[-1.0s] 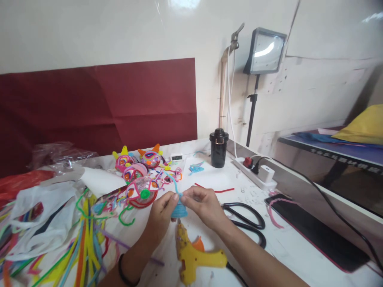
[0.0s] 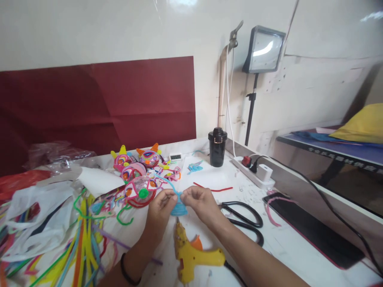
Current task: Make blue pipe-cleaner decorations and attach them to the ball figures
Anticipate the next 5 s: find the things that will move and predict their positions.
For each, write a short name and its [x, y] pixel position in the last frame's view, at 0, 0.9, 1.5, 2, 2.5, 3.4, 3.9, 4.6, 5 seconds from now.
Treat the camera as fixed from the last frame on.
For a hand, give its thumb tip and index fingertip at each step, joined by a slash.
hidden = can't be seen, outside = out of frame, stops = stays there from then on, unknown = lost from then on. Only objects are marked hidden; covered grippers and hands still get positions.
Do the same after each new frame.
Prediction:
blue pipe-cleaner decoration: [179, 207] [179, 208] [180, 209] [179, 206] [179, 211] [173, 208] [173, 205] [173, 204] [173, 212]
left hand: [178, 197]/[176, 198] [176, 194]/[176, 193] [178, 197]/[175, 198] [178, 197]/[178, 194] [182, 204]/[179, 199] [178, 211]/[177, 212] [177, 209]/[176, 209] [171, 202]/[170, 210] [172, 206]/[164, 220]
right hand: [181, 197]/[184, 200] [181, 197]/[186, 202] [183, 199]/[186, 203] [182, 196]/[185, 202] [181, 197]/[182, 198] [175, 207]/[184, 213] [176, 203]/[180, 209] [180, 210]/[180, 212] [178, 216]/[178, 219]

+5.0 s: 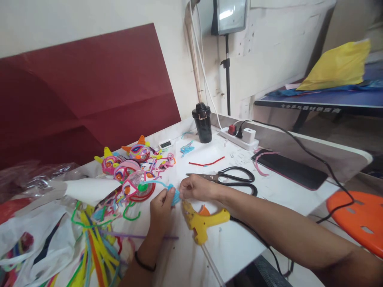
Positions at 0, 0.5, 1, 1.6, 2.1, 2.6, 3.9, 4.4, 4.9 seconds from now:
blue pipe-cleaner decoration: [175, 195] [175, 197] [175, 196] [173, 186] [173, 187] [173, 191] [178, 199] stops
left hand: [173, 190]/[169, 205] [173, 189]/[172, 201] [175, 190]/[172, 201] [170, 189]/[175, 199] [172, 190]/[176, 201] [171, 190]/[174, 199] [172, 191]/[172, 193] [173, 191]/[173, 194] [175, 194]/[176, 198]
right hand: [181, 197]/[182, 200] [184, 197]/[181, 200] [183, 197]/[183, 199] [178, 189]/[184, 190] [176, 188]/[182, 191] [176, 190]/[182, 193] [176, 192]/[181, 195] [175, 190]/[181, 194] [175, 181]/[179, 193]

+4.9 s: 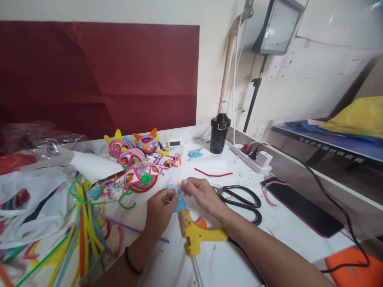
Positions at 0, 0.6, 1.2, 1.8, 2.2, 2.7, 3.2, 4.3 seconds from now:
left hand: [177, 195]/[177, 199] [176, 196]/[179, 197] [180, 195]/[179, 195] [182, 194]/[181, 196] [180, 193]/[179, 197] [179, 191]/[178, 193] stops
right hand: [182, 182]/[183, 195] [188, 197]/[184, 199] [186, 191]/[183, 193] [186, 191]/[184, 194] [183, 193]/[183, 196] [182, 189]/[182, 191] [180, 193]/[178, 196] [181, 195]/[181, 196]

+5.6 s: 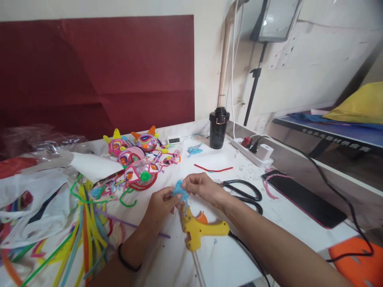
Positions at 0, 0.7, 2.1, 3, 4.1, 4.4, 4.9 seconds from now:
blue pipe-cleaner decoration: [180, 191] [178, 194] [176, 197] [175, 194] [176, 198] [177, 198] [178, 195]
left hand: [183, 195]/[182, 197] [177, 188]/[178, 195] [180, 192]/[180, 188] [175, 187]/[178, 186] [175, 189]/[175, 188] [174, 188]/[174, 187] [172, 187]/[172, 186]
right hand: [180, 185]/[184, 191] [180, 188]/[182, 192] [183, 199]/[180, 195] [180, 192]/[182, 194] [182, 199]/[181, 197] [179, 192]/[183, 190] [176, 194]/[176, 194]

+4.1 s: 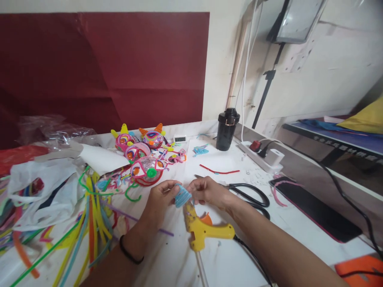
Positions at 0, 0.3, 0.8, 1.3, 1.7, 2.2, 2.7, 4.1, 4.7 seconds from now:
blue pipe-cleaner decoration: [182, 196] [183, 196] [184, 193] [183, 192] [184, 191] [180, 190] [184, 185] [188, 193] [189, 192]
left hand: [182, 187]/[181, 186] [181, 186]/[180, 185] [179, 184]/[178, 184] [178, 183]/[177, 184] [178, 183]/[177, 185] [175, 182]/[173, 185] [178, 183]/[176, 183] [185, 191]/[184, 186] [184, 192]/[184, 188]
right hand: [188, 197]/[187, 196] [186, 190]/[189, 189] [182, 192]/[182, 192] [182, 195]/[181, 200] [181, 196]/[177, 201] [178, 209]/[182, 205] [181, 191]/[185, 203] [191, 192]/[190, 192] [190, 187]/[191, 192]

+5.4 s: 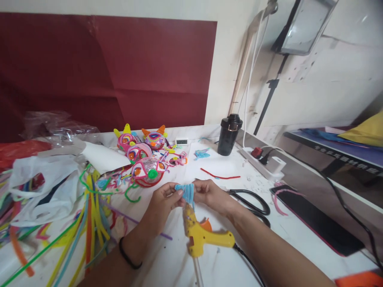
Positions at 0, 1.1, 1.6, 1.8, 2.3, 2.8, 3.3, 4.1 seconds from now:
blue pipe-cleaner decoration: [187, 192] [182, 186] [179, 184] [179, 183] [181, 186] [182, 186] [185, 193] [187, 192]
left hand: [185, 192]/[183, 190] [181, 188]/[179, 190] [178, 185]/[175, 186] [178, 186]/[176, 188] [181, 191]/[179, 191] [182, 192]/[181, 192] [184, 195]/[182, 193] [188, 196]/[185, 190]
right hand: [187, 199]/[189, 199] [182, 199]/[186, 203] [190, 201]/[188, 203] [187, 196]/[184, 198] [184, 198]/[184, 202] [185, 194]/[186, 198] [186, 191]/[186, 192] [186, 188]/[190, 188]

